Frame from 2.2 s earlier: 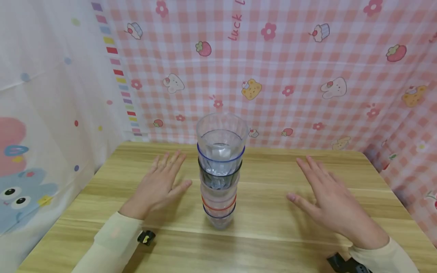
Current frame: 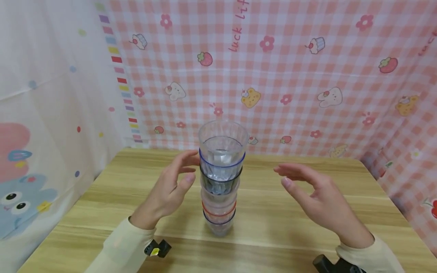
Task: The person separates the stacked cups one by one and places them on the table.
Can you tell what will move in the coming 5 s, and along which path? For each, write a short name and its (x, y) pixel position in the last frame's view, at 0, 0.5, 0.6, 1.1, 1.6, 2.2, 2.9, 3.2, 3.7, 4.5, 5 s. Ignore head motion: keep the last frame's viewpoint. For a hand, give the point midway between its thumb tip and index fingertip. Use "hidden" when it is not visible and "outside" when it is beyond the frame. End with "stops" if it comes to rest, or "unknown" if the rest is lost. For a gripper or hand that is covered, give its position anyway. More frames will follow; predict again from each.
clear plastic cup: (223, 143) (223, 143) (223, 143) (223, 143) (223, 143) (223, 143) (224, 142) (224, 143) (224, 143) (227, 139) (229, 131)
left hand: (197, 160) (200, 159) (201, 159) (206, 157) (211, 156) (215, 155) (220, 154) stops
right hand: (276, 171) (267, 168) (264, 167) (256, 161) (245, 158) (242, 147) (228, 143) (224, 144) (224, 144) (227, 138) (229, 129)

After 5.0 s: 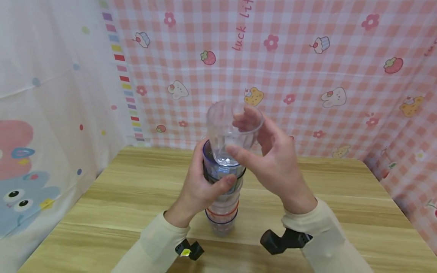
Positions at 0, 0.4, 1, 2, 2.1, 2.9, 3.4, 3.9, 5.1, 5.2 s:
clear plastic cup: (233, 131) (238, 124) (255, 123) (283, 132) (285, 134) (291, 146) (294, 151) (295, 157) (304, 168) (304, 169)
right hand: (233, 128) (239, 122) (255, 120) (282, 128) (283, 130) (288, 142) (290, 149) (291, 154) (299, 163) (300, 164)

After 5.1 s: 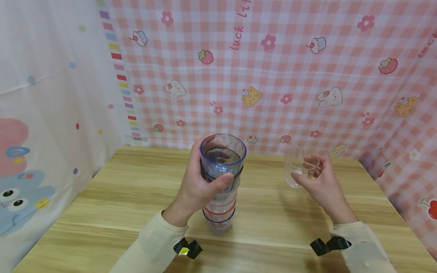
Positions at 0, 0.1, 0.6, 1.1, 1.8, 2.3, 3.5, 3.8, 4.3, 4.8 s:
clear plastic cup: (300, 168) (301, 168) (302, 173) (302, 178) (304, 182) (312, 176) (320, 164) stops
right hand: (296, 163) (296, 164) (298, 168) (297, 174) (301, 174) (311, 171) (315, 170) (315, 167) (327, 167) (329, 165)

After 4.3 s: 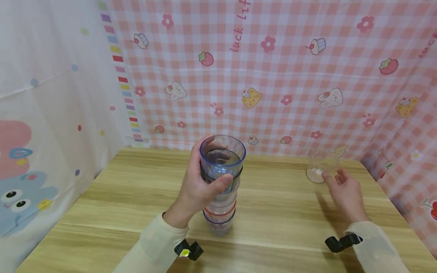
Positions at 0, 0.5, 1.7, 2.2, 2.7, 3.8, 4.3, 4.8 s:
left hand: (222, 154) (222, 154) (222, 158) (221, 159) (222, 163) (223, 165) stops
right hand: (328, 168) (330, 166) (311, 161) (296, 161) (286, 161) (258, 158) (249, 158) (237, 156)

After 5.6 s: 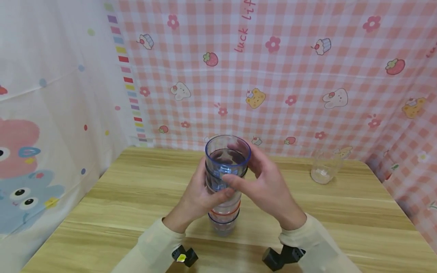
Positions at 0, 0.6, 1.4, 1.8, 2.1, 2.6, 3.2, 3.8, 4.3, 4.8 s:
blue translucent plastic cup: (227, 158) (227, 157) (228, 155) (228, 153) (230, 149) (233, 145) (247, 139) (265, 139) (277, 144) (283, 148)
right hand: (226, 156) (227, 154) (225, 154) (227, 151) (229, 147) (231, 141) (247, 133) (263, 134) (274, 136) (279, 142)

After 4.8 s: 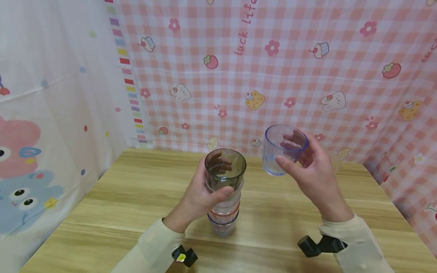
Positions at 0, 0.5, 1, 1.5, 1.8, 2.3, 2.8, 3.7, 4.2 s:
blue translucent plastic cup: (282, 149) (286, 156) (290, 162) (293, 168) (293, 171) (294, 177) (295, 181) (297, 176) (297, 171)
right hand: (279, 144) (281, 152) (287, 156) (289, 160) (291, 164) (291, 170) (293, 173) stops

